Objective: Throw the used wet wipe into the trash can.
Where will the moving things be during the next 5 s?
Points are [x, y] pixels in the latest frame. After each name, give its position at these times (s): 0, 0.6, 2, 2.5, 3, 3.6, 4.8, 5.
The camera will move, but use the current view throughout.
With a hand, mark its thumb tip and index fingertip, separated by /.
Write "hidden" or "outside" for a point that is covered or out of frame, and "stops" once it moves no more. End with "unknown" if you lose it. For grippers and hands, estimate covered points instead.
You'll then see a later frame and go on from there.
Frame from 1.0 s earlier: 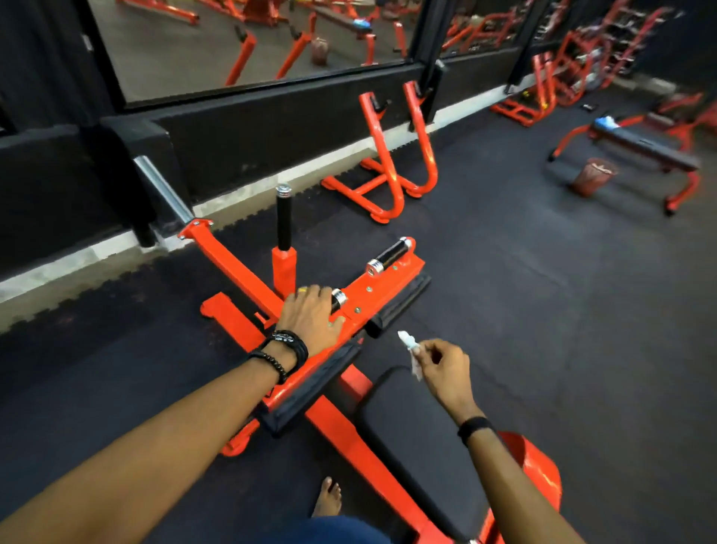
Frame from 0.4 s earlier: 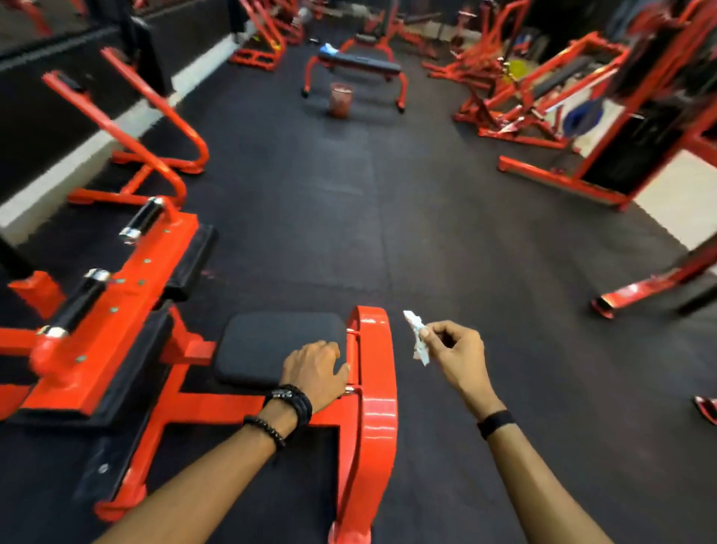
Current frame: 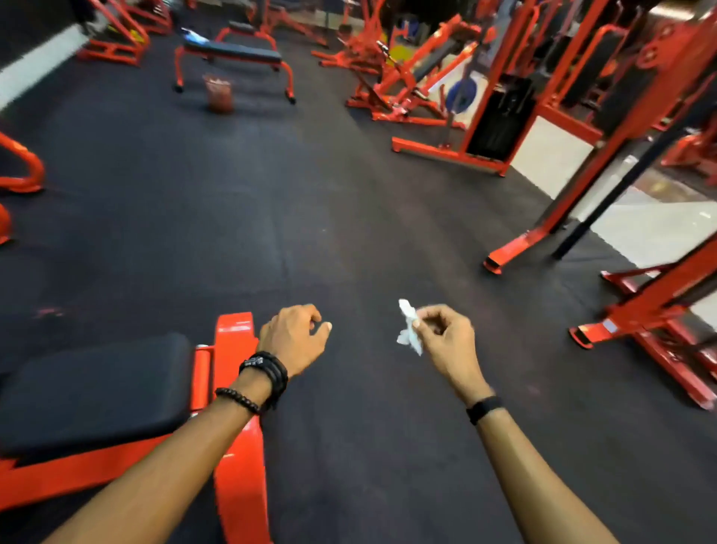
crumpled white wet wipe: [410, 326] [512, 215] [329, 59] [297, 32] [269, 7] outside outside outside
left hand: [330, 322]/[321, 322] [457, 210]/[447, 210] [313, 61]/[309, 59] [287, 34]/[283, 33] [259, 12]/[255, 12] outside outside outside
right hand: [412, 318]/[415, 322] [508, 221]/[504, 218] [329, 58]/[326, 57] [296, 32]/[294, 30] [268, 7]/[268, 5] outside outside outside

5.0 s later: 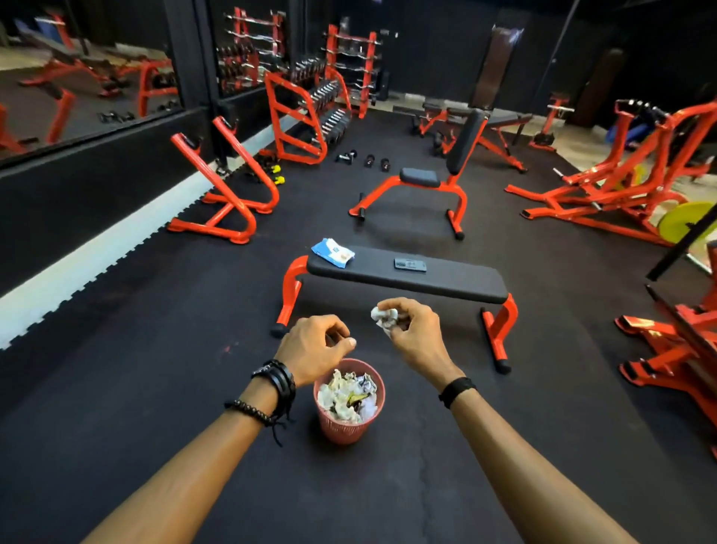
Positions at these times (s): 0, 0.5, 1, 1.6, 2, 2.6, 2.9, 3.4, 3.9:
crumpled white wet wipe: [385, 319] [372, 315] [372, 282] [383, 264] [377, 272] [385, 275] [386, 273] [375, 284] [353, 288]
left hand: [353, 341]/[346, 340] [338, 317]/[333, 319] [358, 290]/[354, 289] [371, 268]/[369, 268] [369, 278]/[369, 278] [378, 275]/[379, 276] [380, 274]/[381, 275] [370, 281]/[372, 279] [359, 277]/[362, 275]
right hand: [388, 325]/[379, 311] [377, 322]/[370, 311] [375, 282]/[374, 286] [390, 268]/[390, 270] [387, 282]/[383, 281] [390, 288]/[392, 282] [392, 285]/[391, 280] [379, 293]/[380, 293] [372, 291]/[379, 294]

